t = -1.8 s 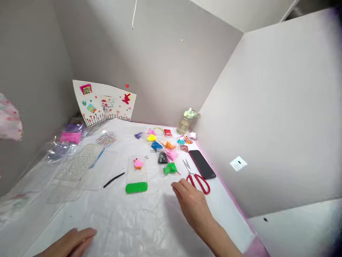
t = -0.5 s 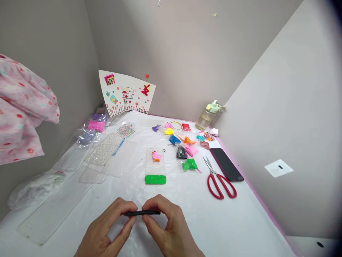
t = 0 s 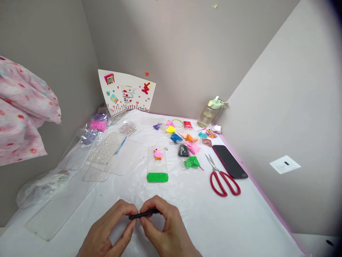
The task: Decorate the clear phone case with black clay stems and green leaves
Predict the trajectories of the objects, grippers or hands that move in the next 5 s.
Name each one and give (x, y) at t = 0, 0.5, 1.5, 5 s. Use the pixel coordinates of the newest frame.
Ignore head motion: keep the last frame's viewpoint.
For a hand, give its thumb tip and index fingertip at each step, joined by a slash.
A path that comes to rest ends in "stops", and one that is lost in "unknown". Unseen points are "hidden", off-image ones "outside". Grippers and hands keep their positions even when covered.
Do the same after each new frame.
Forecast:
left hand: (134, 219)/(136, 217) (131, 223)/(133, 226) (132, 212)/(135, 208) (162, 192)/(170, 183)
right hand: (142, 220)/(138, 216) (137, 232)/(135, 225) (146, 207)/(143, 209) unknown

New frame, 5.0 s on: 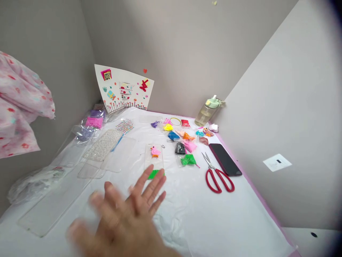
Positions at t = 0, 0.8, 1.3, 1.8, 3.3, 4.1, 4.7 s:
larger piece of black clay: hidden hidden (144, 212) (150, 215) (147, 227) (155, 247) (144, 235)

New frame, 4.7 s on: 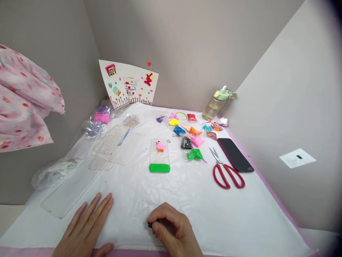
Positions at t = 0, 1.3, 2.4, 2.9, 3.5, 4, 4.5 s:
larger piece of black clay: (150, 225) (151, 226) (152, 225) (152, 226) (151, 226) (154, 221) (156, 229)
thin black clay stem: hidden (113, 216) hidden hidden (119, 209) (96, 189) (94, 190)
left hand: (115, 238)/(115, 202) outside/(111, 213) (136, 236)/(133, 190) (138, 230)/(134, 184) (126, 253)/(123, 201) (96, 213)/(107, 194) (93, 193)/(93, 183)
right hand: (153, 226)/(147, 226) (156, 226)/(149, 226) (155, 225)/(148, 226) (153, 224)/(148, 226) (155, 226)/(148, 227) (155, 223)/(151, 221) (155, 224)/(155, 232)

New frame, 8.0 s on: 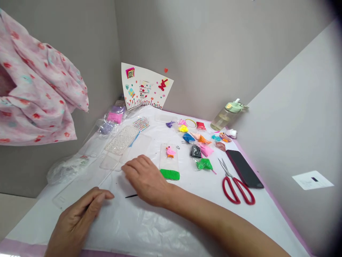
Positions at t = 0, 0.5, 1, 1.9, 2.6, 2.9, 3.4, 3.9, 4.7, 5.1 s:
thin black clay stem: (131, 196) hidden hidden hidden (164, 167) stops
right hand: (127, 174)/(121, 171) (99, 205)/(91, 180) (98, 185)/(105, 159) (197, 165)/(184, 165) (194, 165)/(183, 169) (183, 174)/(176, 171) (164, 191)/(163, 180) stops

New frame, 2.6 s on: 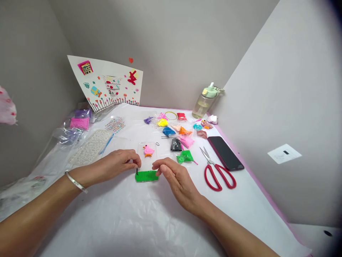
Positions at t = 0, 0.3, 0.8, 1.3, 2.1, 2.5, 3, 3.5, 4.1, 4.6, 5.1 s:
larger piece of black clay: hidden hidden hidden hidden hidden hidden hidden (113, 167) (124, 211) (135, 208) (134, 226)
left hand: (137, 165)/(139, 169) (138, 163)/(138, 165) (138, 162)/(139, 165) (141, 160)/(139, 163) (141, 155)/(138, 157) (141, 156)/(138, 158) (141, 155)/(138, 157) (114, 169)/(119, 165) (129, 208)/(133, 211) (130, 208)/(131, 208) (123, 211)/(123, 213)
right hand: (162, 165)/(152, 170) (152, 176)/(146, 173) (136, 199)/(136, 186) (135, 200)/(136, 186) (135, 200)/(137, 186) (134, 201)/(137, 186) (134, 199)/(136, 185) (147, 186)/(143, 190) (125, 224)/(123, 205) (133, 213)/(130, 209) (133, 233)/(135, 225)

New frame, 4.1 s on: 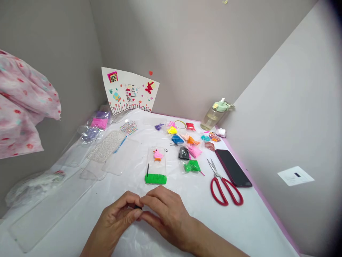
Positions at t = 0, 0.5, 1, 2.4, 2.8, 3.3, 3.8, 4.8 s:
larger piece of black clay: (137, 208) (146, 208) (146, 223) (142, 244) (143, 230) (144, 225) (144, 222) (144, 221)
small tapered black clay piece: hidden hidden hidden (117, 198) (113, 217) (114, 207) (114, 198) (108, 215)
left hand: (141, 207)/(143, 210) (141, 207)/(141, 207) (134, 209)/(134, 210) (113, 204)/(115, 195) (111, 213)/(108, 215) (115, 238)/(121, 207) (108, 229)/(114, 204) unknown
right hand: (139, 219)/(137, 202) (146, 211)/(143, 207) (146, 229)/(147, 223) outside/(143, 242) (140, 240)/(143, 228) (139, 232)/(144, 226) (141, 227)/(144, 222) (140, 227)/(144, 221)

